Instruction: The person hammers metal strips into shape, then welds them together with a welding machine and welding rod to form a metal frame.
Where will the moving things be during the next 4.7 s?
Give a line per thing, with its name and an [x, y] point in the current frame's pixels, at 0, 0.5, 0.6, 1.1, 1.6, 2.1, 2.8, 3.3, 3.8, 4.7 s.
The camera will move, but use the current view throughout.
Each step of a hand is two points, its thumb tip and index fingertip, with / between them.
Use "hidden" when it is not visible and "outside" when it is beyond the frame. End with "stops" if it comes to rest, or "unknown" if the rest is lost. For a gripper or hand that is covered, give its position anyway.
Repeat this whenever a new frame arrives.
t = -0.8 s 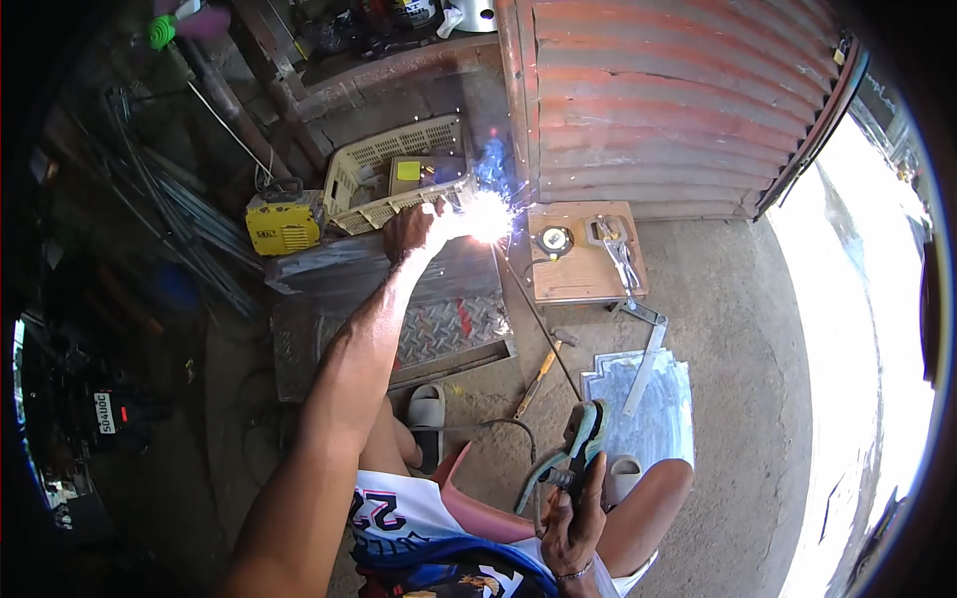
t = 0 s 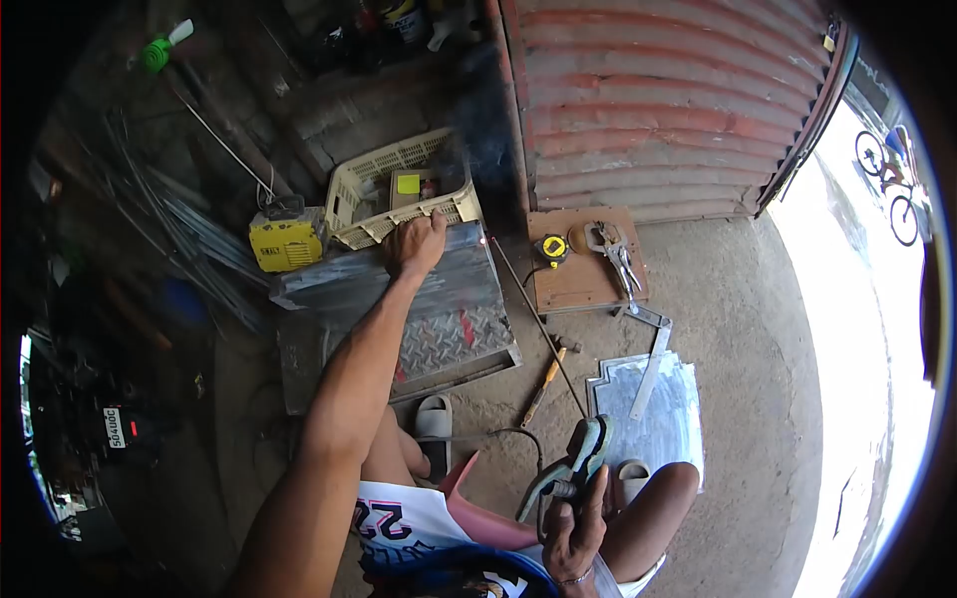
green electrode holder with welding rod: [583, 460] [575, 455] [575, 456] [575, 454] [575, 454] [682, 436] [703, 378] [669, 402] [658, 419] [658, 419]
hammer with orange handle: [549, 377] [549, 377] [549, 377] [549, 377] [549, 377] [549, 377] [549, 377] [549, 377] [553, 371] [631, 322]
gray sheet metal frame panel: [383, 278] [381, 276] [380, 277] [381, 277] [380, 278] [382, 278] [430, 274] [434, 269] [410, 265] [383, 286]
right hand: [568, 506]/[608, 467] [559, 504]/[590, 464] [560, 503]/[593, 464] [558, 503]/[591, 463] [558, 499]/[599, 460] [665, 460]/[706, 438] [688, 401]/[704, 377] [655, 418]/[664, 404] [533, 396]/[550, 393] [608, 340]/[609, 326]

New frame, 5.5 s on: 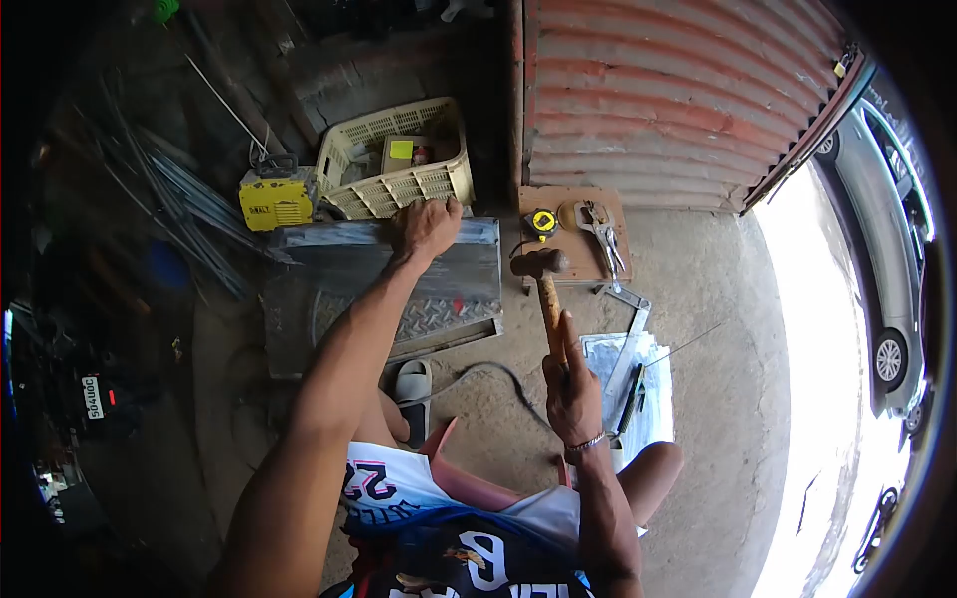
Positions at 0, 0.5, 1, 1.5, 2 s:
hammer with orange handle: [550, 306] [534, 279] [537, 261] [519, 274] [528, 251]
right hand: [550, 369]/[571, 318] [541, 344]/[548, 287] [539, 330]/[551, 270] [532, 333]/[546, 277] [536, 318]/[547, 259]

